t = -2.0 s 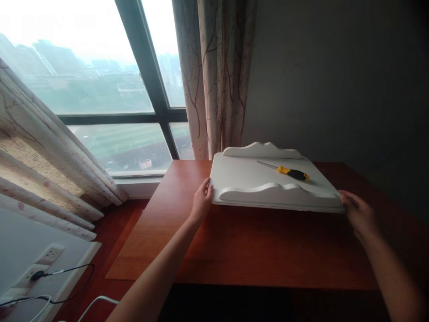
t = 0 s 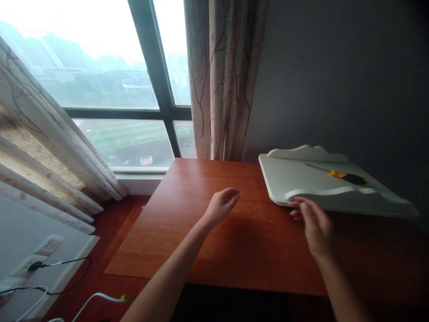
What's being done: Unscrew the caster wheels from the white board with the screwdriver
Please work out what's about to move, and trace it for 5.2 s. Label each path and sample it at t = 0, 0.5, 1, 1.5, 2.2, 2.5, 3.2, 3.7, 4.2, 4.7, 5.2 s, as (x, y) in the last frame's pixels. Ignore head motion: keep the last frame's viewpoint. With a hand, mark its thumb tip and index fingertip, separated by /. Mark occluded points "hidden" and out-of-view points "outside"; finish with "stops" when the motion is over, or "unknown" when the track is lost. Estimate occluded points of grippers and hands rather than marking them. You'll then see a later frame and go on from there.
left hand: (237, 197)/(240, 194) (232, 207)/(237, 205) (232, 209)/(235, 209) (232, 210)/(235, 211) (232, 210)/(237, 209) (232, 212)/(238, 210) (232, 213)/(236, 213) (232, 213)/(237, 213) (233, 213)/(237, 211) (232, 213)/(238, 211) (232, 207)/(234, 209)
right hand: (302, 203)/(296, 199) (239, 206)/(234, 204) stops

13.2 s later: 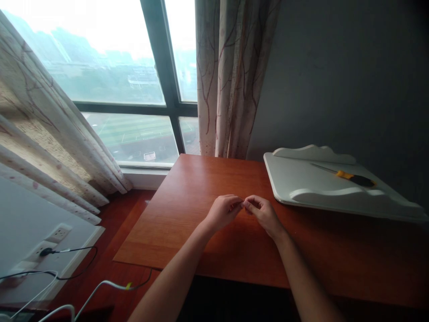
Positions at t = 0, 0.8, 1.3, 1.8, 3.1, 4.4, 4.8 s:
left hand: (242, 205)/(243, 211) (242, 205)/(243, 210) (243, 203)/(242, 207) (245, 203)/(242, 207) (243, 204)/(242, 205) (259, 206)/(262, 202) (291, 196)/(293, 188)

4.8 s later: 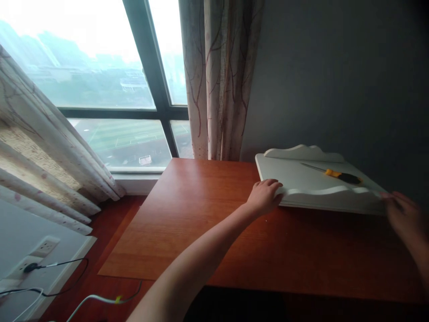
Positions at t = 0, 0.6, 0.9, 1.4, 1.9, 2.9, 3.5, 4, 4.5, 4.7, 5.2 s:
white board with caster wheels: (316, 182) (291, 177) (273, 182) (254, 194) (249, 207) (245, 206) (239, 197) stops
yellow and black screwdriver: (333, 174) (333, 174) (333, 174) (333, 174) (333, 174) (268, 195) (259, 187) (318, 196) (321, 210) (323, 218) (324, 217)
left hand: (282, 196)/(284, 188) (253, 189)/(250, 184) (228, 189)/(225, 185) (200, 211)/(196, 207) (184, 238)/(181, 231) (184, 240)/(181, 231) (180, 222)/(177, 216) (178, 222)/(176, 215) stops
right hand: (385, 193)/(380, 192) (341, 198)/(339, 192) (319, 208)/(317, 195) (311, 223)/(302, 212) (317, 248)/(311, 237) (276, 199)/(272, 194) (267, 191)/(262, 186) (322, 205)/(325, 202) unknown

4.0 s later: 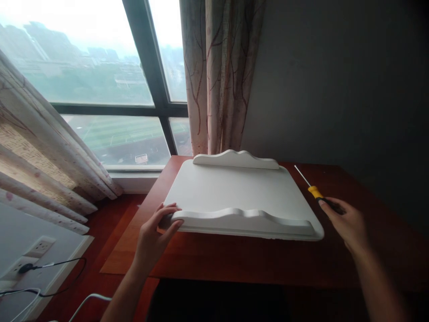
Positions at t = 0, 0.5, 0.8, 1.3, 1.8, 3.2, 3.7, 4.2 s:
white board with caster wheels: (239, 196) (241, 195) (241, 195) (241, 195) (241, 195) (240, 190) (248, 191) (244, 196)
yellow and black screwdriver: (316, 193) (318, 207) (320, 214) (321, 213) (321, 213) (321, 213) hidden hidden
left hand: (180, 220)/(177, 213) (181, 221)/(178, 213) (182, 221)/(177, 214) (179, 222)/(176, 211) (168, 232)/(168, 208) (179, 184)/(177, 186) (161, 180)/(164, 173) (174, 189)/(177, 182)

